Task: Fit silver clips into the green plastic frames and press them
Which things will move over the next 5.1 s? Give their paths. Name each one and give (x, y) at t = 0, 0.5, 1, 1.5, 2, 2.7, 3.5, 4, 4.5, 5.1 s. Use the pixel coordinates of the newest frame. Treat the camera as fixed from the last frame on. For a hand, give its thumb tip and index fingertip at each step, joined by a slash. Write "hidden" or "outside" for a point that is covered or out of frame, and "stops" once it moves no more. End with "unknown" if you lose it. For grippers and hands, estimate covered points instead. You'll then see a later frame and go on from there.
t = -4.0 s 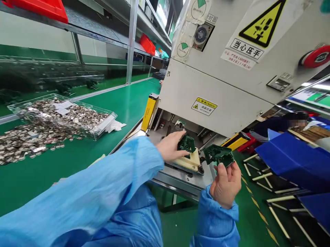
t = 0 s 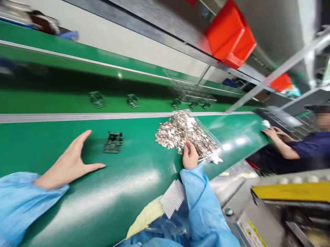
green plastic frame: (113, 142) (121, 146) (155, 166) (159, 174) (157, 177) (172, 202) (185, 193) (185, 181) (176, 191) (181, 196)
small silver clip: hidden (179, 148) (176, 166) (166, 176) hidden hidden hidden hidden hidden hidden
left hand: (107, 156)/(93, 129) (122, 155)/(118, 139) (157, 177)/(151, 158) (158, 185)/(157, 167) (157, 180)/(157, 169) (169, 200)/(171, 187) (189, 199)/(182, 183) (187, 188)/(181, 174) (176, 194)/(173, 179) (175, 199)/(178, 187)
right hand: (185, 145)/(185, 142) (179, 148)/(179, 148) (179, 165)/(175, 163) (165, 176)/(168, 174) (163, 180)/(167, 175) (184, 203)/(186, 202) (172, 214)/(164, 222) (169, 209)/(168, 216) (188, 204)/(185, 203) (182, 196)/(183, 199)

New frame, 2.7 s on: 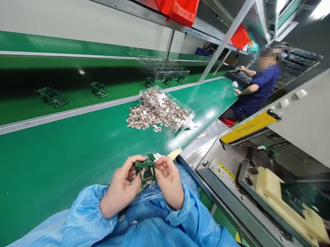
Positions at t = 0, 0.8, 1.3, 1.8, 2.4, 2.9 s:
green plastic frame: (146, 171) (160, 160) (158, 151) (151, 162) (155, 164) (199, 202)
left hand: (144, 171)/(144, 160) (163, 163)/(156, 153) (160, 155)/(154, 146) (150, 164)/(147, 153) (150, 168)/(152, 158) (191, 200)/(199, 175)
right hand: (154, 167)/(159, 167) (154, 181)/(150, 190) (156, 179)/(156, 184) (162, 168)/(159, 168) (155, 163)/(157, 165) (207, 233)/(213, 188)

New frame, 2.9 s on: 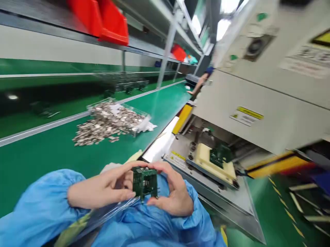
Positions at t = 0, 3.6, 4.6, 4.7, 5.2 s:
green plastic frame: hidden outside (36, 164) (47, 166) (68, 157)
small silver clip: hidden hidden hidden (109, 133) (89, 154)
left hand: (139, 184)/(149, 162) outside (45, 172)/(36, 163) (54, 174)/(47, 164) (81, 161)/(67, 156)
right hand: (147, 202)/(152, 166) (112, 134)/(113, 132) (108, 129)/(109, 132) (106, 128)/(108, 132) (92, 154)/(88, 154)

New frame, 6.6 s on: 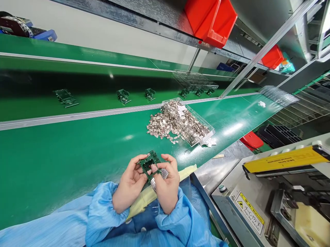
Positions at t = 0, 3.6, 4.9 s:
green plastic frame: (151, 165) (181, 179) (194, 204)
left hand: (149, 172)/(146, 157) (187, 186)/(182, 172) (189, 206)/(184, 186)
right hand: (154, 167)/(153, 169) (190, 197)/(187, 198) (198, 228)/(212, 190)

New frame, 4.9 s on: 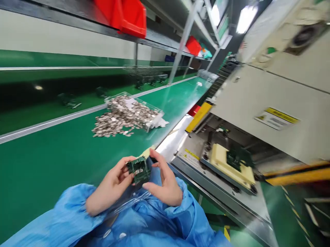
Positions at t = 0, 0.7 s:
green plastic frame: (139, 170) (278, 182)
left hand: (136, 174)/(135, 163) (250, 166)/(243, 141)
right hand: (141, 184)/(149, 152) (286, 193)/(303, 185)

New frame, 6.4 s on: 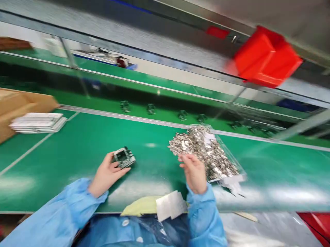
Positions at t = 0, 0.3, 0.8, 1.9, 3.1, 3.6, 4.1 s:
green plastic frame: (123, 158) (141, 154) (150, 163) (147, 171) (192, 205) (179, 201) (166, 186)
small silver clip: (180, 156) (180, 162) (159, 168) hidden hidden hidden hidden
left hand: (133, 164)/(126, 152) (145, 164)/(138, 150) (148, 170)/(149, 156) (146, 172)/(147, 163) (193, 214)/(193, 196) (180, 205)/(179, 189) (167, 191)/(165, 176)
right hand: (184, 156)/(183, 158) (179, 161)/(179, 163) (160, 168)/(161, 164) (150, 171)/(157, 170) (172, 218)/(166, 223) (160, 215)/(155, 225) (168, 219)/(166, 224)

